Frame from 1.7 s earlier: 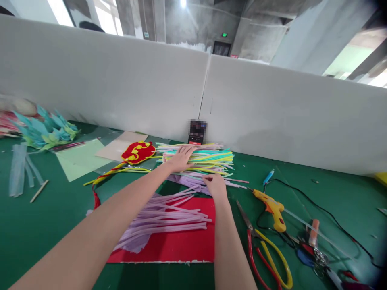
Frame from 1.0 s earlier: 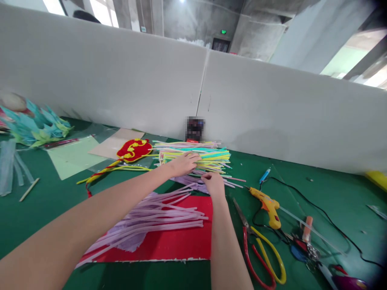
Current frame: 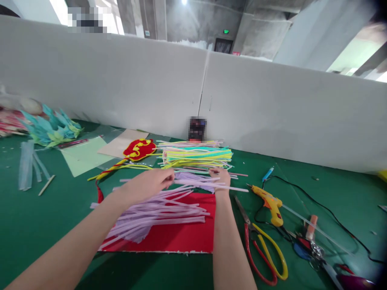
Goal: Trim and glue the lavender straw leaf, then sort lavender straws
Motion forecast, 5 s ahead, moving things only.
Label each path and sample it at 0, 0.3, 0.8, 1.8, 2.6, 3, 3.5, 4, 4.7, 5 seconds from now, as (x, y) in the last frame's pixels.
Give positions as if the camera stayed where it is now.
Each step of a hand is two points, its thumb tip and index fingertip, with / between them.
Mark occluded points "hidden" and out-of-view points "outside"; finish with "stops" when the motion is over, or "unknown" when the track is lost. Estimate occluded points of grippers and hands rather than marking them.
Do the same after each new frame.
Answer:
lavender pipe cleaner offcuts: (195, 180) (195, 180) (195, 180) (195, 180) (195, 180) (195, 180) (190, 179) (196, 176) (201, 170) (245, 138)
single lavender pipe cleaner: (203, 184) (177, 194) hidden hidden hidden hidden hidden hidden hidden hidden
left hand: (171, 180)/(170, 185) (149, 196)/(149, 198) (190, 170)/(194, 171) (192, 159)/(192, 164) (182, 217)/(184, 199) (181, 216)/(183, 201) (180, 217)/(183, 202) (180, 218)/(183, 206) stops
right hand: (210, 168)/(212, 165) (215, 171)/(213, 170) (210, 174)/(208, 171) (208, 177)/(207, 175) (203, 175)/(202, 176) (195, 170)/(194, 171) (210, 189)/(211, 185) (211, 174)/(212, 173) (200, 174)/(198, 167) (242, 151)/(249, 143)

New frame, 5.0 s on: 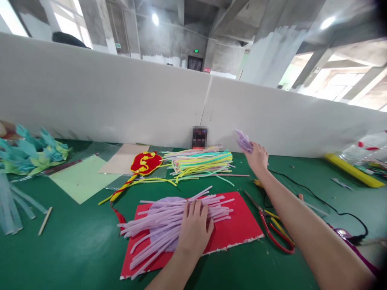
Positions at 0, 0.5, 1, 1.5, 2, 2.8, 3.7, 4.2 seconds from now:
lavender pipe cleaner offcuts: (244, 141) (239, 157) stops
left hand: (210, 218)/(208, 207) (213, 222)/(211, 209) (220, 222)/(216, 209) (219, 222)/(215, 210) stops
right hand: (245, 151)/(249, 145) (208, 158)/(204, 154) (200, 157)/(198, 156) (192, 152)/(193, 153) (194, 154)/(191, 152) (195, 157)/(192, 155) (194, 152)/(195, 150) (194, 154)/(194, 152)

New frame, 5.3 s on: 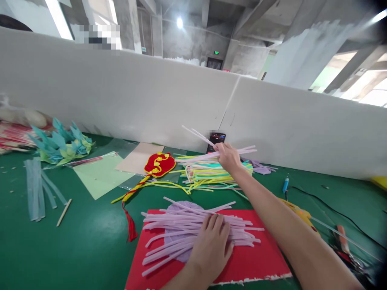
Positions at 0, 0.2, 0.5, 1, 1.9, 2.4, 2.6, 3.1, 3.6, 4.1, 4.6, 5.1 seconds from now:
small bunch of lavender pipe cleaners: (219, 151) (214, 162) (208, 219) hidden hidden hidden hidden hidden hidden hidden hidden hidden
left hand: (233, 242)/(231, 227) (239, 246)/(237, 227) (251, 272)/(255, 255) (229, 236)/(225, 215) (234, 235)/(226, 216) (234, 235)/(226, 216) (233, 234)/(226, 215) stops
right hand: (217, 149)/(215, 149) (215, 158)/(215, 159) (212, 228)/(202, 214) (214, 162)/(210, 160) (198, 163)/(198, 156) (207, 161)/(203, 156) (209, 160)/(209, 149) (216, 169)/(212, 161) (217, 172)/(217, 164) (217, 178)/(213, 167) (217, 176)/(216, 172) (222, 181)/(216, 179)

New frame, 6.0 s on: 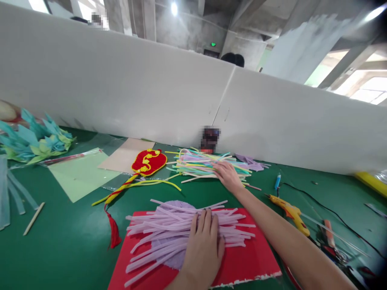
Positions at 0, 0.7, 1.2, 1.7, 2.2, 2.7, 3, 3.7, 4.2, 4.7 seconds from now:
right hand: (215, 173)/(210, 167) (211, 178)/(209, 167) (218, 173)/(208, 164) (212, 172)/(206, 161) (213, 177)/(210, 167) (216, 182)/(210, 178) (215, 181)/(208, 175) (214, 173)/(208, 169) (211, 181)/(206, 178) (214, 166)/(210, 162)

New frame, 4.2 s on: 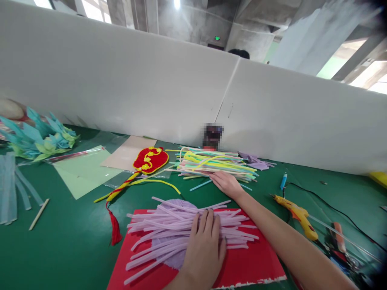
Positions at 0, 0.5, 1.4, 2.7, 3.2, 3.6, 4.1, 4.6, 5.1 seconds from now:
right hand: (212, 180)/(208, 177) (216, 164)/(212, 160) (208, 160)/(215, 151) (213, 180)/(208, 171) (213, 181)/(208, 173) (207, 162)/(207, 163) (203, 163)/(206, 164) (207, 162)/(205, 163) (209, 163)/(205, 165)

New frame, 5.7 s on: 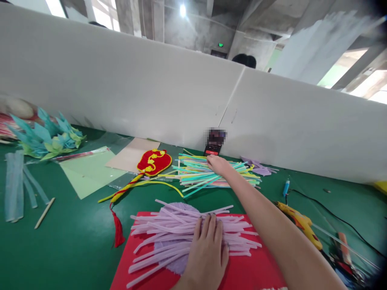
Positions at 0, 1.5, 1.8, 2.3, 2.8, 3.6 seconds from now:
few lavender pipe cleaners: (209, 164) (211, 163) (210, 163) (210, 150) (204, 160) hidden
right hand: (209, 163)/(207, 163) (214, 163)/(211, 161) (211, 164)/(210, 163) (214, 152)/(211, 151) (213, 164)/(209, 162) (209, 171)/(209, 161)

